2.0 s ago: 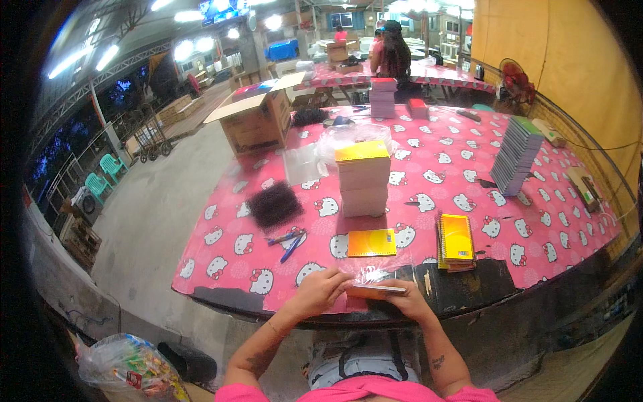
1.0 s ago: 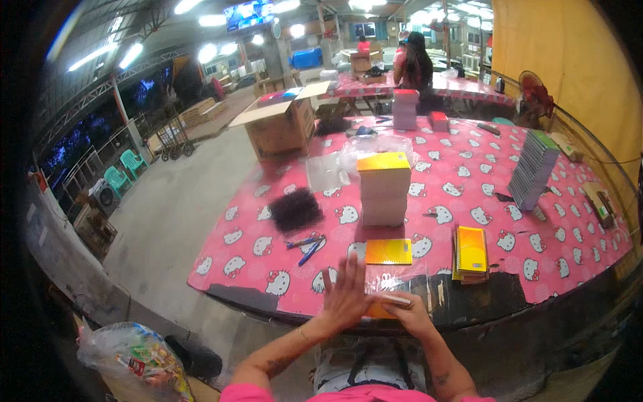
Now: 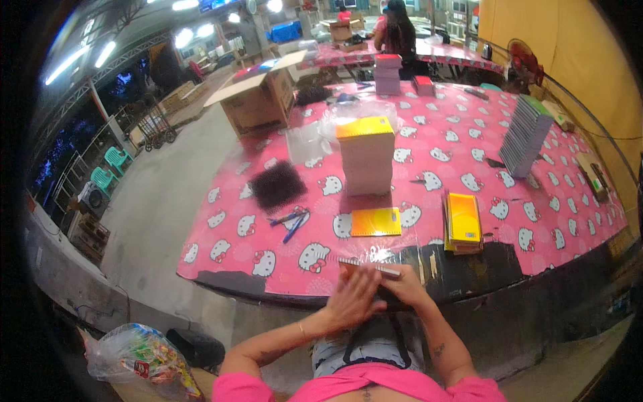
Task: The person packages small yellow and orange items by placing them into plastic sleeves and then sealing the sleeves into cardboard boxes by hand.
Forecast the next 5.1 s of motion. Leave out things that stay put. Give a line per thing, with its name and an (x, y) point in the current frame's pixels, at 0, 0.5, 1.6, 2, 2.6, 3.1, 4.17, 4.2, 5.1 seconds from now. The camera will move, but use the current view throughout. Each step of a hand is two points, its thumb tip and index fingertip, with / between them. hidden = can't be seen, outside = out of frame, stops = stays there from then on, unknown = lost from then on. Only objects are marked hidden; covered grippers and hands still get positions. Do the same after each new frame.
yellow-orange notebook: (374, 273) (372, 270) (390, 277) (418, 251) (465, 220) stops
yellow-orange notebook: (376, 222) (376, 222) (376, 222) (376, 222) (383, 276) (387, 270) (386, 267) (385, 267) (374, 270)
black spiral binding coil: (363, 264) (367, 262) (390, 270) (414, 251) (450, 220) stops
left hand: (384, 307)/(375, 272) (390, 308)/(385, 271) (386, 278)/(386, 265) (410, 252)/(412, 234) (381, 303)/(385, 265) (375, 268)/(379, 257) (366, 271)/(368, 250) (367, 271)/(370, 250) (331, 257)/(328, 244)
right hand: (378, 280)/(373, 266) (382, 281)/(378, 271) (401, 271)/(405, 269) (411, 270)/(425, 245) (430, 255)/(443, 220) (390, 274)/(397, 258) (388, 271)/(396, 261) (389, 271)/(396, 261) (383, 277)/(380, 265)

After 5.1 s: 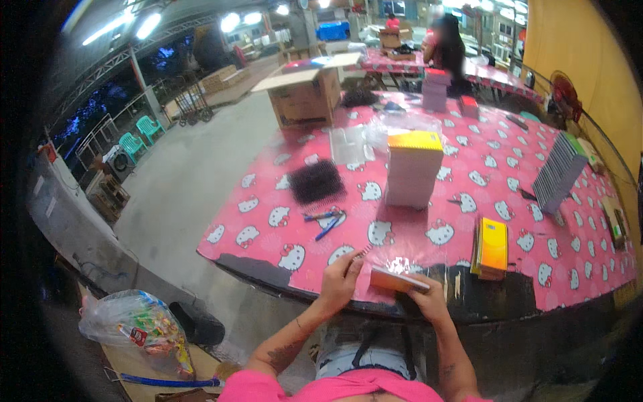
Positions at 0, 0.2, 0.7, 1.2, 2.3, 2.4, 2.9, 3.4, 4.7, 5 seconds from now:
yellow-orange notebook: (398, 281) (398, 282) (399, 282) (404, 284) (404, 283) (413, 277) (409, 277) (407, 280) (406, 287) (407, 288)
black spiral binding coil: (359, 254) (358, 269) (358, 268) (373, 269) (374, 263) (375, 251) (389, 264) (395, 270) (408, 280) (409, 282)
left hand: (361, 263)/(360, 249) (362, 275)/(364, 266) (359, 272)/(359, 264) (379, 276)/(379, 266) (398, 271)/(383, 233) (401, 301)/(396, 264) (406, 294)/(399, 257) (404, 292)/(405, 263) (406, 284)/(407, 278) (406, 289)/(409, 280)
right hand: (406, 290)/(404, 278) (405, 290)/(403, 276) (406, 289)/(403, 277) (410, 289)/(407, 278) (406, 286)/(405, 273) (412, 280)/(412, 267) (402, 285)/(400, 271) (398, 289)/(393, 284) (423, 284)/(421, 279) (419, 285)/(422, 282)

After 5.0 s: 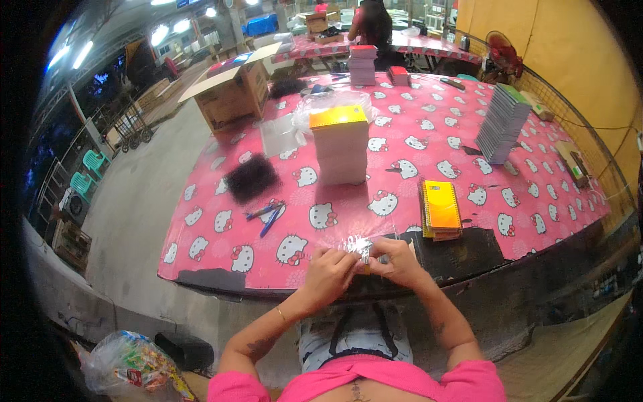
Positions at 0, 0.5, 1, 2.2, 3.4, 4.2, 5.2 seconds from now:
yellow-orange notebook: (362, 265) (418, 203) (440, 202) stops
yellow-orange notebook: (338, 117) (338, 117) (338, 117) (318, 126) (338, 192) (352, 261) (349, 261)
stack of yellow-orange notebooks: (340, 135) (340, 135) (338, 135) (319, 142) (339, 200) stops
black spiral binding coil: (362, 259) (406, 201) (424, 203) stops
black spiral binding coil: hidden hidden hidden hidden hidden (250, 187) (308, 256)
left hand: (358, 267)/(359, 257) (347, 203)/(349, 186) (315, 109)/(296, 103) (298, 126)/(305, 134) (337, 211)/(341, 195) (264, 193)/(262, 190) (315, 261)/(314, 251)
right hand: (370, 260)/(373, 256) (426, 227)/(419, 204) (409, 212)/(425, 184) (343, 167)/(345, 155) (382, 213)/(382, 206) (363, 262)/(366, 252) (361, 262)/(356, 254)

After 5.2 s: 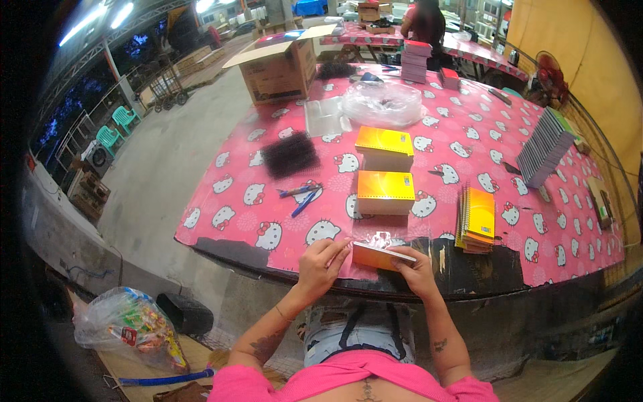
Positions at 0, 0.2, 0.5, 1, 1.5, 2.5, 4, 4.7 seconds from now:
yellow-orange notebook: (382, 257) (383, 258) (381, 260) (382, 260) (387, 260) (383, 254) (400, 263) (402, 256)
black spiral binding coil: (342, 245) (342, 243) (344, 247) (350, 246) (350, 239) (362, 243) (398, 257) (401, 249)
left hand: (348, 251)/(348, 241) (348, 249)/(348, 238) (350, 255)/(353, 244) (361, 254)/(360, 241) (373, 258)/(366, 234) (385, 288)/(381, 254) (393, 263)/(395, 254) (388, 260)/(391, 245)
right hand: (392, 260)/(389, 251) (392, 261)/(389, 252) (394, 265)/(389, 254) (393, 264)/(389, 254) (397, 262)/(394, 253) (391, 260)/(386, 250) (405, 265)/(400, 254) (405, 258)/(415, 243)

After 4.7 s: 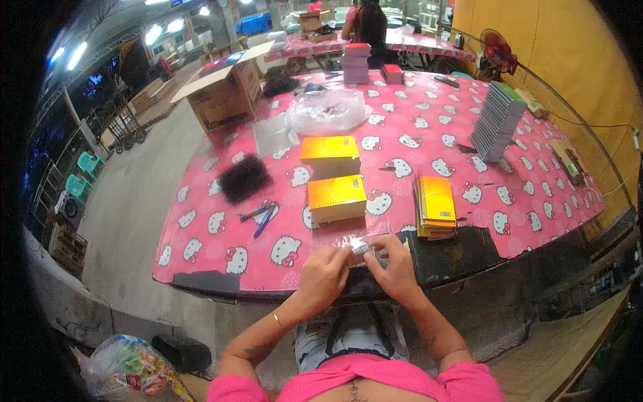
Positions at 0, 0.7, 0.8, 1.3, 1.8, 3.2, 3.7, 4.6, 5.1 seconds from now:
yellow-orange notebook: (360, 257) (433, 196) stops
yellow-orange notebook: (337, 192) (334, 191) (354, 231) (353, 258) (350, 260) (350, 262) (349, 262) (350, 269) (357, 259)
black spiral binding coil: (359, 250) (418, 197) stops
black spiral binding coil: hidden hidden hidden (241, 182) (252, 187) (308, 251) (313, 250) (323, 251) (343, 250)
left hand: (349, 263)/(349, 249) (332, 216)/(339, 202) (340, 235)/(348, 220) (252, 192)/(251, 187) (261, 198)/(258, 186) (311, 255)/(310, 251) (326, 259)/(323, 247) (346, 266)/(322, 230) (356, 286)/(341, 254)
right hand: (365, 258)/(373, 242) (417, 215)/(432, 184) (380, 246)/(390, 211) (364, 258)/(370, 248) (360, 262)/(365, 248) (358, 267)/(352, 257) (361, 267)/(354, 256) (353, 265)/(350, 252) (360, 264)/(353, 251)

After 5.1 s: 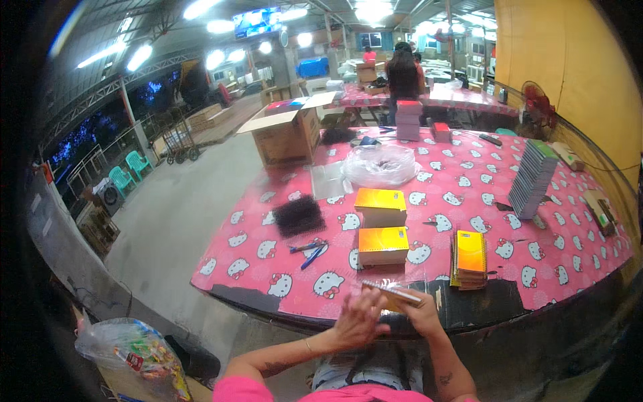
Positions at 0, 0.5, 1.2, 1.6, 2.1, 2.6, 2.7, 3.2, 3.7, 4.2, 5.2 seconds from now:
yellow-orange notebook: (394, 298) (386, 306) (387, 304) (375, 302) (395, 305) (396, 305) (397, 303) (472, 248) stops
yellow-orange notebook: (383, 239) (383, 239) (383, 239) (383, 239) (383, 239) (383, 239) (383, 239) (386, 237) (396, 302) (385, 296) (384, 299)
black spiral binding coil: (383, 288) (371, 297) (373, 296) (374, 295) (395, 301) (397, 300) (398, 298) (458, 249) stops
black spiral binding coil: hidden hidden hidden hidden hidden hidden hidden hidden hidden (306, 215) (348, 288)
right hand: (395, 304)/(391, 292) (388, 310)/(383, 297) (385, 311)/(380, 297) (384, 315)/(380, 300) (404, 308)/(402, 298) (401, 302)/(407, 300) (405, 298)/(409, 296) (454, 272)/(467, 246) (406, 307)/(409, 296) (395, 302)/(398, 291) (393, 302)/(391, 291)

